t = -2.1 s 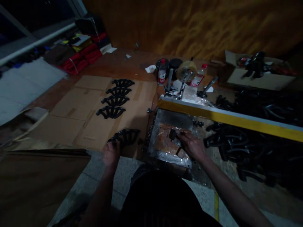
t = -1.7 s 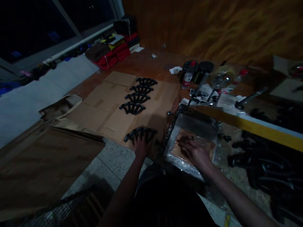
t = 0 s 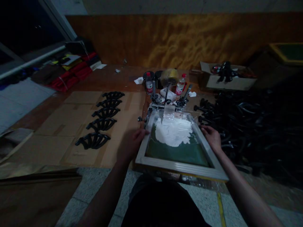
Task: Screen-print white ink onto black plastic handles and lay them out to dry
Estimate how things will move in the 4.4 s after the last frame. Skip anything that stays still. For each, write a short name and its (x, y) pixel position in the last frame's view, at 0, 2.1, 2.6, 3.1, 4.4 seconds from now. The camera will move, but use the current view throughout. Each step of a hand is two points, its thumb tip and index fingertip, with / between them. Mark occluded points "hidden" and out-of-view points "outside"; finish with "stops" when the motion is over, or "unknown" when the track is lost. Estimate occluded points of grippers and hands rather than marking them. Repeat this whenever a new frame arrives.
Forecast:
aluminium screen-printing frame: (176, 143) (186, 117) (186, 117) (175, 143) (173, 144)
black plastic handle: hidden (134, 136) (130, 141) (125, 146) (125, 146)
black plastic handle: hidden (191, 140) (171, 141) hidden hidden
left hand: (144, 131)/(148, 131) (139, 144)/(141, 143) unknown
right hand: (199, 128)/(195, 125) (191, 144)/(187, 143) (173, 144)/(172, 140) (184, 133)/(189, 133) (179, 113)/(180, 106)

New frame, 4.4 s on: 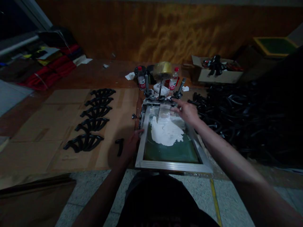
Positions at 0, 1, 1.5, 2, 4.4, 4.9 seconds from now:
aluminium screen-printing frame: (170, 139) (186, 111) (186, 111) (169, 138) (193, 111) (193, 111)
black plastic handle: hidden (194, 131) (164, 134) hidden hidden hidden
black plastic handle: hidden hidden hidden hidden (190, 136) (160, 137)
left hand: (138, 132)/(143, 132) (120, 149)/(119, 147) (126, 123)/(128, 127) (141, 132)/(144, 129) unknown
right hand: (174, 107)/(174, 100) (195, 131)/(191, 131) (172, 135)/(169, 133) unknown

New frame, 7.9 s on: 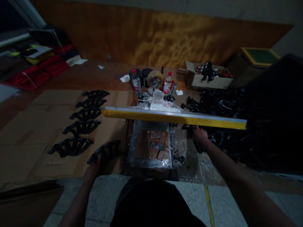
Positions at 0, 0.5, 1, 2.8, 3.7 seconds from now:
aluminium screen-printing frame: (170, 117) (170, 117) (163, 141) (185, 116) (165, 109)
black plastic handle: (189, 128) (156, 138) hidden (154, 140) hidden
left hand: (102, 166)/(102, 158) (112, 128)/(115, 131) (127, 134)/(134, 133) (129, 120)/(137, 121) (95, 154)/(93, 160)
right hand: (195, 133)/(194, 131) (165, 139)/(162, 134) (174, 129)/(176, 129) (161, 141)/(161, 141) (110, 152)/(112, 147)

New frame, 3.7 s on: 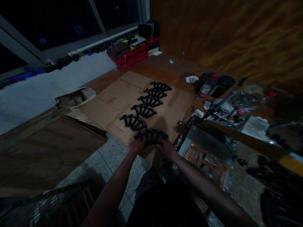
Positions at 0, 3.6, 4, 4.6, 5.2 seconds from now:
aluminium screen-printing frame: (246, 142) (279, 168) (231, 182) (216, 172) (237, 185)
small ink squeegee: (242, 124) (242, 124) (242, 124) (209, 174) (226, 144)
bunch of black plastic handles: (151, 136) (187, 97) stops
left hand: (145, 139)/(140, 142) (210, 124)/(205, 120) (197, 152)/(195, 147) (188, 155)/(186, 146) (193, 150)/(193, 146)
right hand: (157, 145)/(159, 142) (205, 167)/(199, 162) unknown

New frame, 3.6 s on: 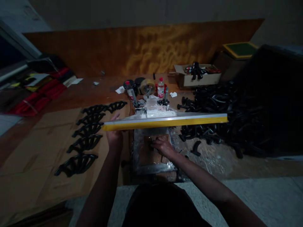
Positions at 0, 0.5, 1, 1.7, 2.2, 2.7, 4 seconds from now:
aluminium screen-printing frame: (163, 120) (161, 145) (159, 145) (159, 145) (162, 120) (162, 120) (157, 145)
small ink squeegee: (152, 104) (152, 104) (154, 150) (153, 123) (152, 104) (152, 104) (152, 126)
black plastic handle: (153, 145) hidden hidden hidden (156, 145) hidden (115, 153)
black plastic handle: (196, 149) (196, 149) (196, 149) (196, 149) (196, 149) (187, 141) hidden
left hand: (120, 120)/(123, 118) (134, 143)/(137, 140) (139, 149)/(138, 143) (133, 144)/(136, 140) (134, 131)/(140, 130) unknown

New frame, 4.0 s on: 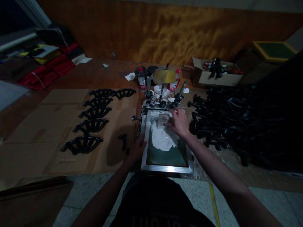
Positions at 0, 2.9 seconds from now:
aluminium screen-printing frame: (166, 140) (174, 140)
small ink squeegee: (164, 120) (166, 113)
left hand: (145, 141)/(144, 134) (142, 132)/(146, 131)
right hand: (169, 122)/(170, 112) (191, 123)/(188, 123)

